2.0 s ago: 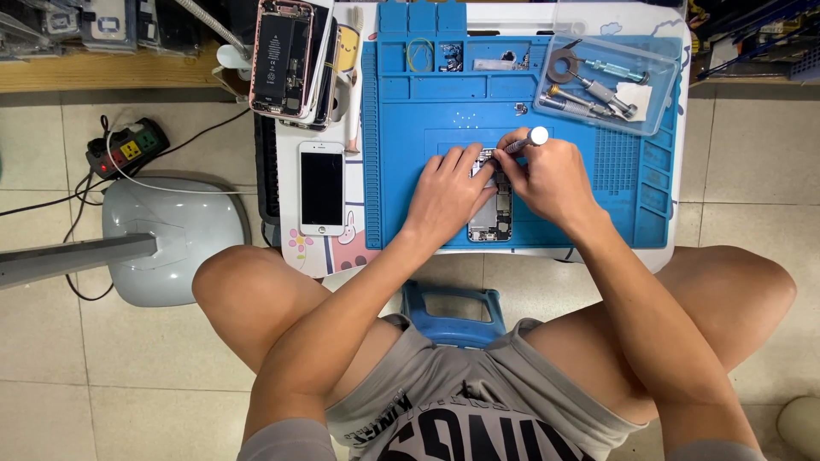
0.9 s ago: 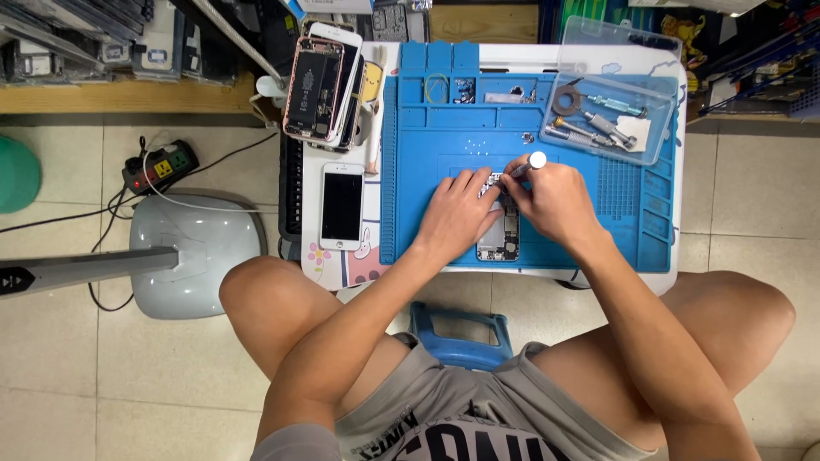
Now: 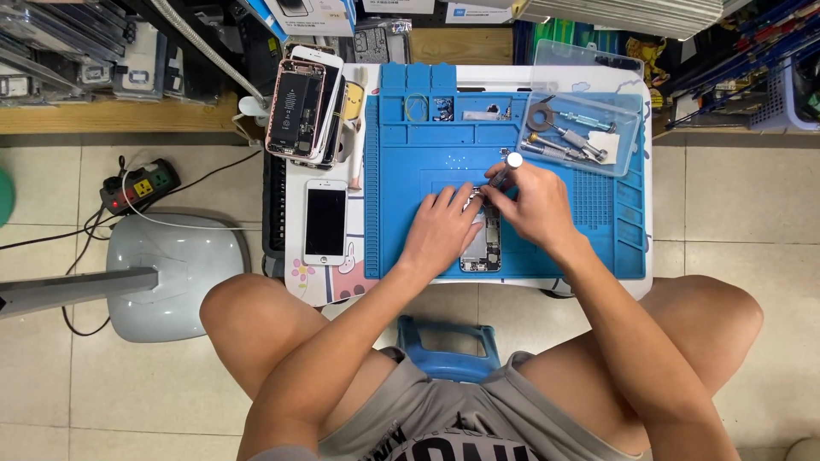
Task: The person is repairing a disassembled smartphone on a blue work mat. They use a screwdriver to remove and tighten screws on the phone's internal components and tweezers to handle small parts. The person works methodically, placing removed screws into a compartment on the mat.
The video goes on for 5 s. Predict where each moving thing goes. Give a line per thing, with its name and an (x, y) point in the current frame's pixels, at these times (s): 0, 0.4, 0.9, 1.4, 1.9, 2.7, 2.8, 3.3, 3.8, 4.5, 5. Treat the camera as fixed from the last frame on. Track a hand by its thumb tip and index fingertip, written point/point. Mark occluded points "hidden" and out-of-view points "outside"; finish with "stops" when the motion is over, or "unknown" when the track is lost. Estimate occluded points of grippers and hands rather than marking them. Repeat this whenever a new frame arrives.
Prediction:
silver precision screwdriver: (504, 170) (528, 161) (542, 176) (537, 173) (529, 169) (526, 169) (534, 166) (550, 165) (553, 178) (551, 178) (543, 175)
left hand: (480, 224)/(477, 201) (481, 223)/(481, 197) (483, 223)/(478, 195) (484, 221)/(483, 197) (483, 222)/(483, 198) (481, 219)/(478, 193) (480, 209)/(476, 189) (489, 199)/(492, 193) (490, 206)/(493, 200) (493, 207)/(492, 200) (485, 221)/(480, 187)
right hand: (488, 188)/(490, 176) (503, 173)/(508, 170) (524, 183)/(534, 167) (522, 183)/(555, 141) (515, 181)/(550, 138) (507, 180)/(552, 141) (514, 177)/(563, 138) (522, 172)/(600, 132) (522, 184)/(590, 150) (519, 186)/(583, 151) (518, 181)/(573, 148)

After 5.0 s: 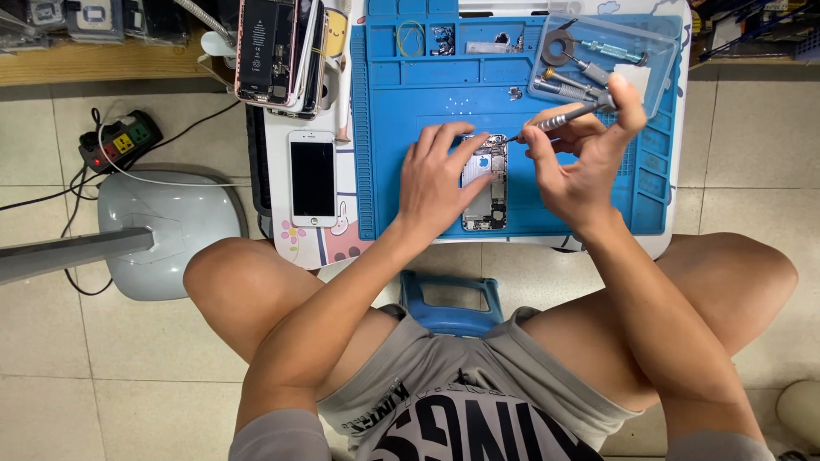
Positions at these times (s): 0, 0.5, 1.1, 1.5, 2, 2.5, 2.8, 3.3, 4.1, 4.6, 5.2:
silver precision screwdriver: (561, 119) (524, 124) (513, 125) (509, 120) (499, 122) (501, 126) (498, 128) (499, 125) (494, 134) (499, 133) (657, 43)
left hand: (491, 174)/(485, 134) (491, 183)/(482, 146) (489, 185)/(483, 147) (488, 185)/(484, 149) (491, 185)/(484, 155) (491, 185)/(488, 149) (490, 185)/(489, 150) (491, 187)/(485, 155) (491, 186)/(480, 161) (491, 188)/(486, 157) (491, 185)/(490, 144)
right hand: (530, 128)/(602, 84) (501, 132)/(544, 98) (497, 131)/(524, 102) (500, 129)/(514, 97) (499, 115)/(490, 93) (492, 115)/(502, 107) (493, 115)/(500, 107) (498, 116)/(493, 104) (496, 126)/(488, 113) (497, 125)/(498, 116) (687, 32)/(704, 28)

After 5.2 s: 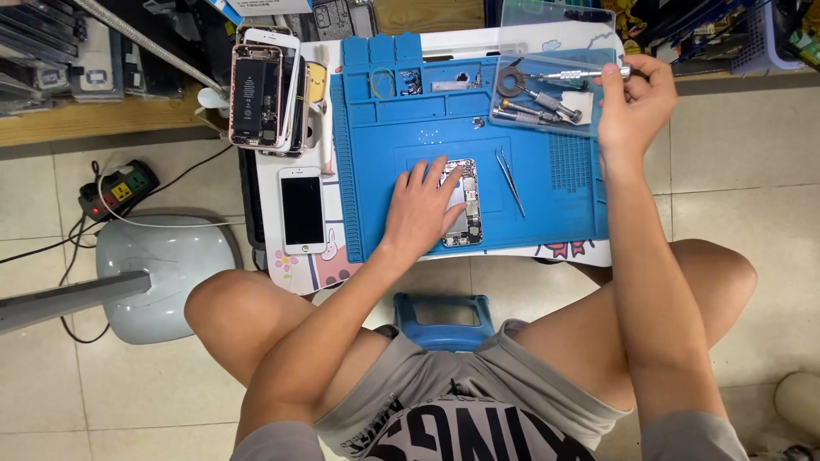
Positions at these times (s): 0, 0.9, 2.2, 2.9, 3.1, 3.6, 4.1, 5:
silver precision screwdriver: (589, 74) (562, 95) stops
metal tweezers: (510, 183) (510, 183) (508, 161) (519, 142) (514, 123) (472, 129) (468, 132) (517, 154)
left hand: (464, 204)/(459, 168) (465, 203)/(461, 166) (451, 207)/(444, 177) (452, 206)/(449, 170) (452, 206)/(451, 170) (453, 205)/(453, 170) (454, 206)/(452, 169) (455, 168)/(461, 165)
right hand: (611, 65)/(624, 60) (571, 104)/(575, 100) (513, 172)/(525, 174) (510, 150)/(506, 146) (488, 127)/(487, 125) (456, 128)/(452, 126) (452, 129)/(448, 131) (489, 157)/(485, 161)

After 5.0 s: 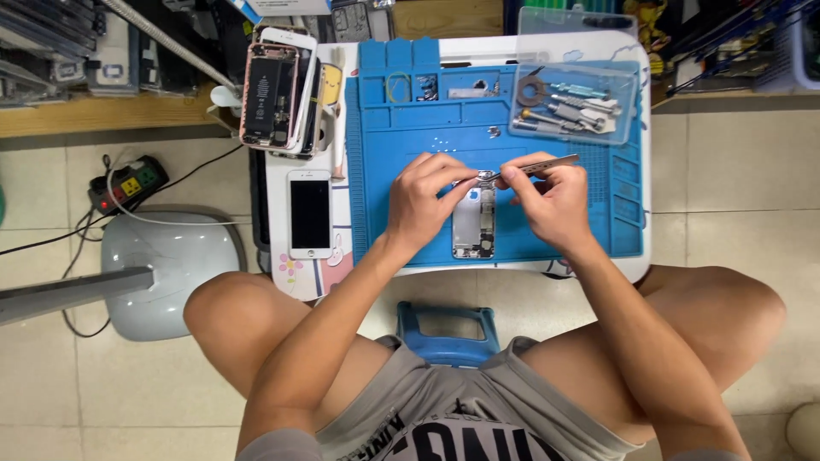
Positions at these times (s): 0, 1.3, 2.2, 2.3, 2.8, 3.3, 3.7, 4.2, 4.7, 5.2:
metal tweezers: (536, 166) (505, 198) (505, 162) (503, 163) (501, 167) (499, 169) (501, 169) (500, 170) (526, 176) (530, 189)
left hand: (470, 178)/(476, 176) (459, 172)/(461, 168) (461, 200)/(455, 175) (462, 200)/(456, 177) (461, 197)/(461, 178) (460, 198)/(462, 179) (460, 198)/(462, 178) (462, 198)/(462, 179) stops
right hand: (506, 168)/(501, 172) (487, 185)/(474, 188) (491, 164)/(485, 162) (488, 165)/(483, 162) (483, 170)/(479, 170) (484, 171)/(478, 170) (486, 171)/(482, 169) (484, 171)/(480, 171) (518, 165)/(513, 162) (567, 135)/(557, 132)

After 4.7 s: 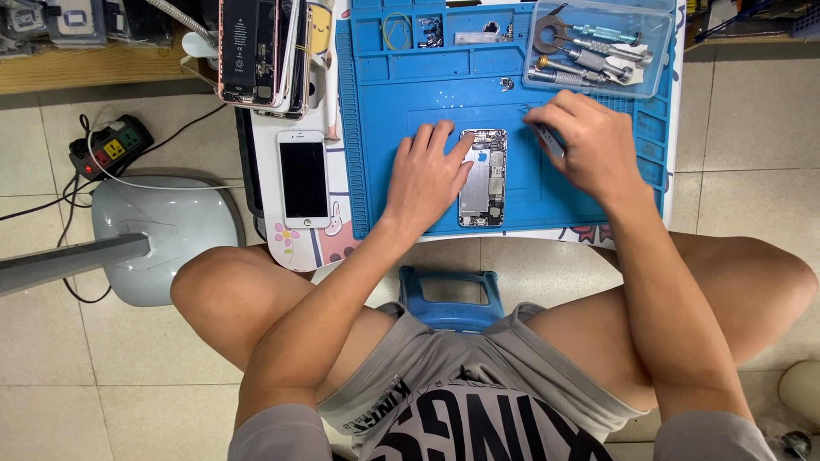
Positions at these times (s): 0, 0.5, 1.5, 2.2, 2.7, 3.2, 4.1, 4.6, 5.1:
grey precision screwdriver: (594, 61) (594, 61) (548, 92) (532, 102) (533, 105) (527, 106) (516, 103) (517, 99) (516, 106)
right hand: (534, 124)/(528, 120) (590, 87)/(579, 84) (535, 108)/(546, 97) (509, 113)/(520, 99) (517, 118)/(525, 109) (512, 116)/(519, 109) (501, 113)/(503, 100) stops

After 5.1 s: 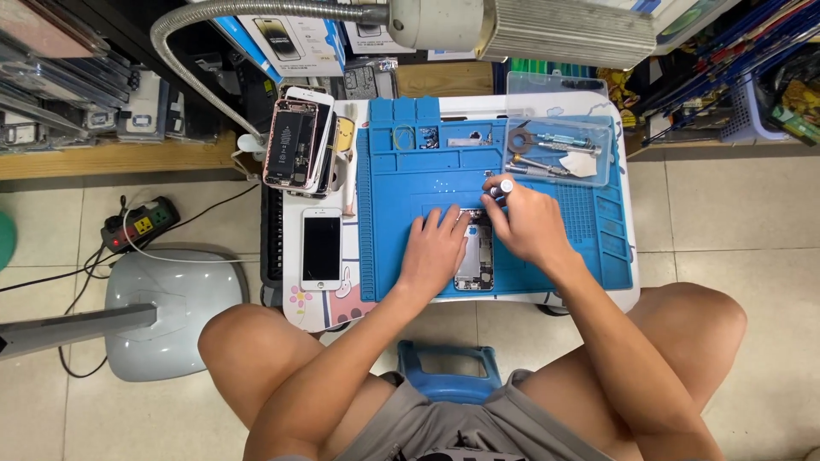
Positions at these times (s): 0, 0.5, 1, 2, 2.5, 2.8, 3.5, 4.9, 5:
grey precision screwdriver: (500, 191) (525, 168) (510, 194) (509, 184) (500, 182) (493, 189) (484, 193) (472, 195) (471, 197)
right hand: (490, 199)/(489, 189) (499, 165)/(494, 161) (497, 204)/(499, 196) (495, 197)/(507, 162) (488, 196)/(511, 158) (476, 203)/(499, 167) (474, 207)/(489, 174) (470, 195)/(464, 181) (469, 191)/(462, 182)

